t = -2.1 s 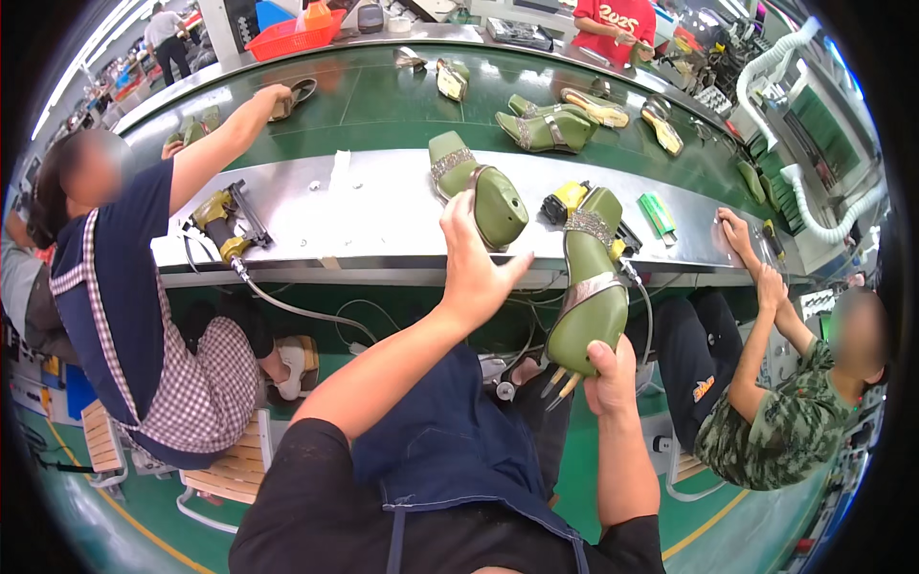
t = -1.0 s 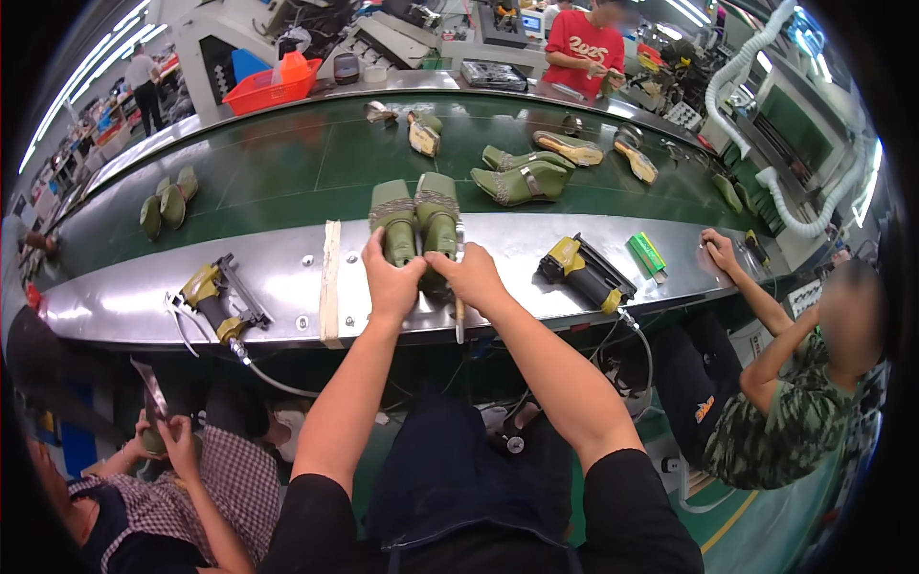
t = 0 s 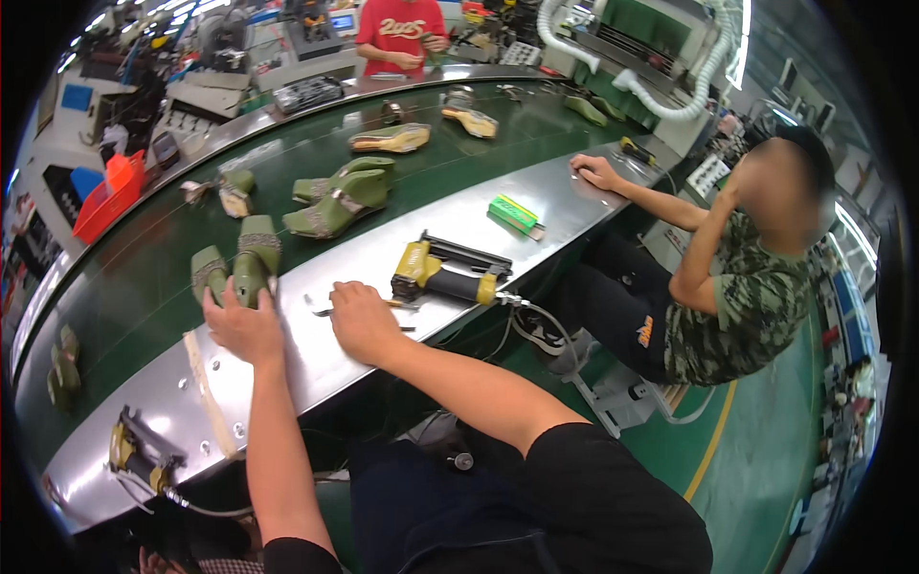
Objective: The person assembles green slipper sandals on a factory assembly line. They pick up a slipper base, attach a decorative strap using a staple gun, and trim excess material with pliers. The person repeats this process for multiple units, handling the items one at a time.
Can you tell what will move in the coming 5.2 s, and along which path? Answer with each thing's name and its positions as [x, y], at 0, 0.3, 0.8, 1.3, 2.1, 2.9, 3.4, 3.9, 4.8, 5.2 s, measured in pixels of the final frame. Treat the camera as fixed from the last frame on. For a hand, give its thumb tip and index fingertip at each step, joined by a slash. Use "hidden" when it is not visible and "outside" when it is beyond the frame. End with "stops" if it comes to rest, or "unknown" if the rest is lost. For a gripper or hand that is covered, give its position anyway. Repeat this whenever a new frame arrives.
green sandal on last with two straps: [211, 280] [259, 234] [228, 234] [165, 292] stops
green sandal on last with two straps: [256, 261] [254, 243] [235, 234] [237, 240] [191, 273] stops
left hand: [260, 293]/[228, 280] [235, 258]/[211, 253] [212, 242]/[191, 250] [222, 253]/[202, 257] [299, 253]/[280, 227] [317, 261]/[305, 242] [316, 262]/[305, 246] [314, 263]/[304, 247] stops

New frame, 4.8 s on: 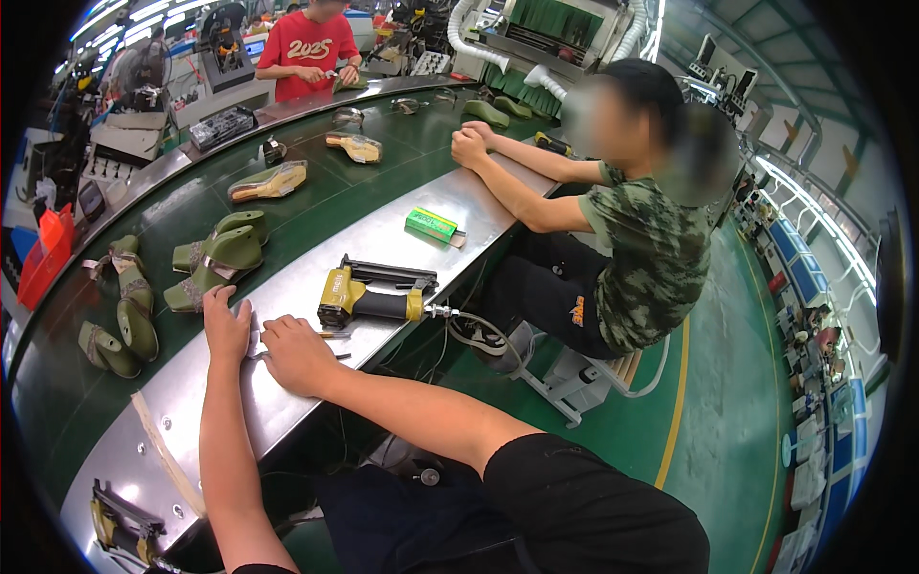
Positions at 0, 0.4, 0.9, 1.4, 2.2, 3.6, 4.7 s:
yellow and black staple gun: [373, 294] [373, 294] [373, 294] [373, 294] [373, 294] [395, 249] [410, 240]
green sandal on last with glitter band: [269, 182] [269, 182] [269, 182] [269, 182] [269, 182] [269, 182] [246, 193]
right hand: [268, 357]/[269, 342] [266, 359]/[267, 344] [269, 356]/[270, 341] [272, 360]/[270, 339] [269, 363]/[267, 343] [394, 264]/[395, 242] [259, 192]/[259, 166]

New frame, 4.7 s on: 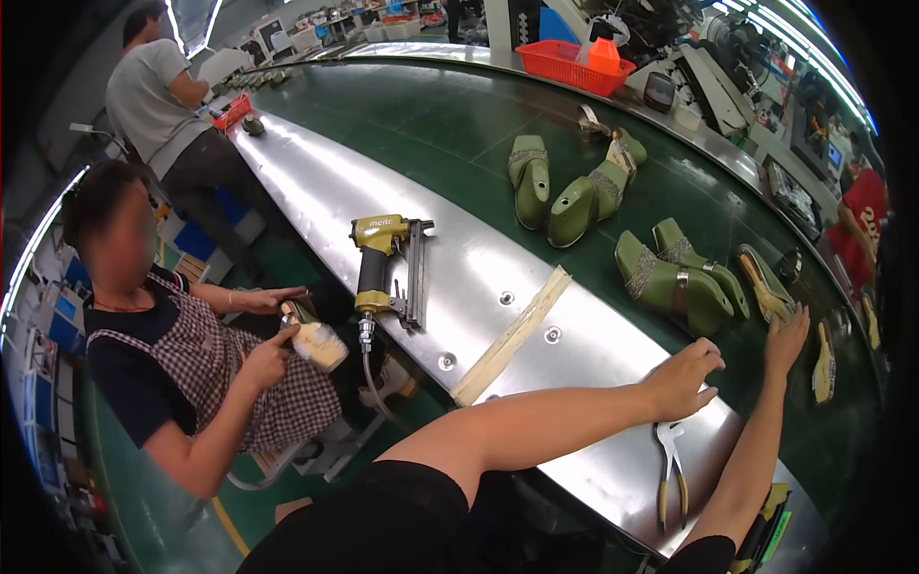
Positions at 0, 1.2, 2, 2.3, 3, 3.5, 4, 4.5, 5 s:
green sandal on last with glitter band: [765, 287] [766, 309] [600, 394] [608, 398] [619, 412] [622, 417] [652, 433] [658, 438] [650, 442]
left hand: [709, 394]/[716, 366] [705, 295]/[718, 313] [537, 440]/[554, 427] [357, 518]/[363, 511] [288, 266]/[293, 264] [357, 273]/[367, 280] [301, 532]/[302, 531] [300, 531]/[297, 526] [267, 341]/[273, 343]
right hand: [781, 315]/[802, 300] [754, 372]/[761, 353] [704, 396]/[707, 379] [698, 394]/[699, 376] stops

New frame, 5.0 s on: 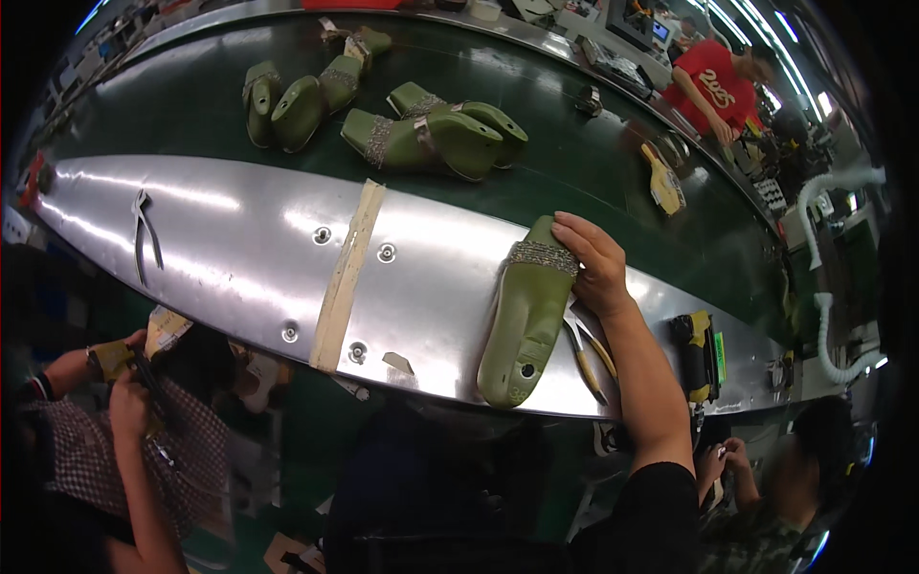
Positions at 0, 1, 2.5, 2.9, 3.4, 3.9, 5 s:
green sandal on last with glitter band: [662, 178] [662, 178] [662, 178] [662, 178] [662, 178] [662, 178] [622, 156]
metallic strap loop: [589, 100] [589, 100] [589, 100] [589, 100] [589, 100] [556, 82] [663, 181]
left hand: [143, 393]/[149, 393] [196, 494]/[188, 484] [302, 530]/[285, 511] [463, 194]/[456, 174] [498, 186]/[486, 168] [504, 202]/[493, 183] [510, 199]/[499, 184]
right hand: [556, 250]/[555, 228] [580, 243]/[561, 215] [613, 283]/[617, 262] [618, 279]/[622, 263] [603, 193]/[603, 184] [542, 95]/[553, 78] [629, 147]/[639, 155]

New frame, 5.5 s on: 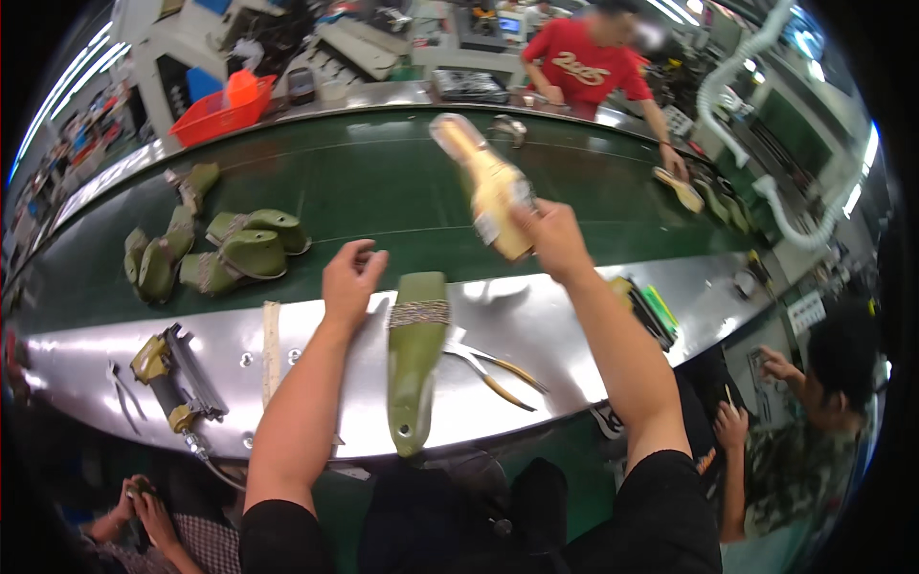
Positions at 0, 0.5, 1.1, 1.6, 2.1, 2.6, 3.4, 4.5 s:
yellow-handled pliers: [488, 369] hidden hidden [564, 347] stops
green sandal on last with glitter band: [485, 187] [436, 459] [490, 434] [508, 333] [510, 340] stops
metallic strap loop: [558, 223] [588, 367] [556, 333] [629, 320] [607, 215] [532, 162] [521, 156] [474, 241]
metallic strap loop: [507, 132] [507, 132] [507, 132] [507, 132] [507, 132] [507, 132] [484, 124] [350, 269]
left hand: [383, 255]/[372, 243] [372, 543]/[407, 414] [508, 505]/[471, 418] [527, 380]/[510, 323] [375, 298]/[363, 285] [386, 315]/[377, 296] [386, 314]/[375, 294] [314, 275]/[331, 250]
right hand: [508, 212]/[506, 213] [532, 424]/[498, 412] [505, 356]/[509, 337] [579, 320]/[574, 310] [557, 202]/[560, 188] [497, 168]/[502, 145] [480, 161]/[496, 138] [436, 310]/[400, 255]

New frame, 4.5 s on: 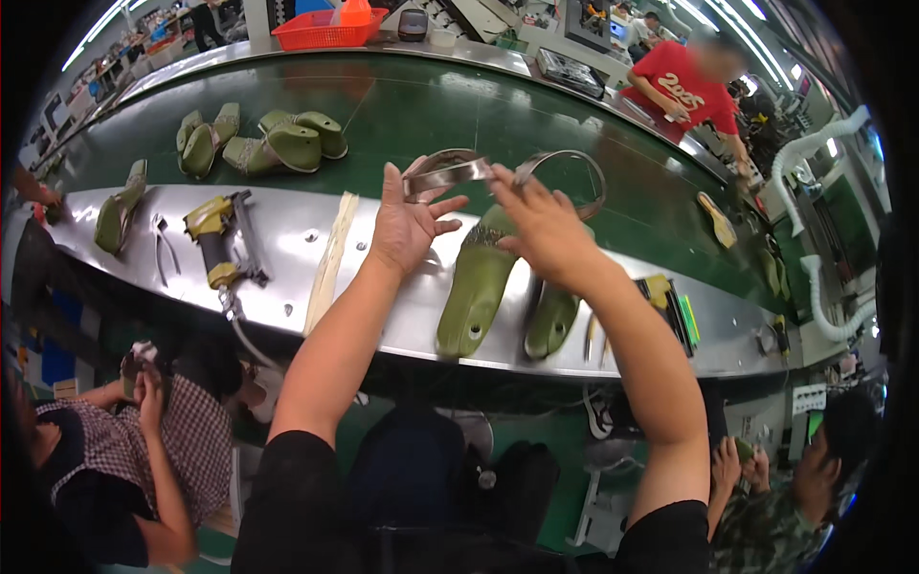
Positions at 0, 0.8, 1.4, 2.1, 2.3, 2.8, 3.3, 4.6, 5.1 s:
green sandal on last with glitter band: [480, 284] [480, 284] [480, 284] [480, 284] [480, 284] [480, 284] [483, 266] [481, 517] [476, 507]
metallic strap loop: [563, 184] [529, 370] [541, 404] [535, 390] [529, 393] [482, 316] [477, 282] hidden hidden
metallic strap loop: [445, 175] [368, 250] stops
left hand: [409, 171]/[424, 160] [494, 383]/[500, 380] [540, 376]/[539, 382] [513, 361]/[521, 329] [517, 360]/[528, 331] [501, 264]/[503, 256] [494, 260]/[501, 249] [499, 499]/[491, 497] [489, 476]/[487, 474]
right hand: [508, 237]/[493, 178] [489, 438]/[486, 436] [571, 411]/[592, 364] [570, 419]/[576, 378] [558, 425]/[566, 385] [463, 385]/[469, 355] [425, 327]/[516, 277] [491, 472]/[498, 461] [498, 463]/[497, 458]

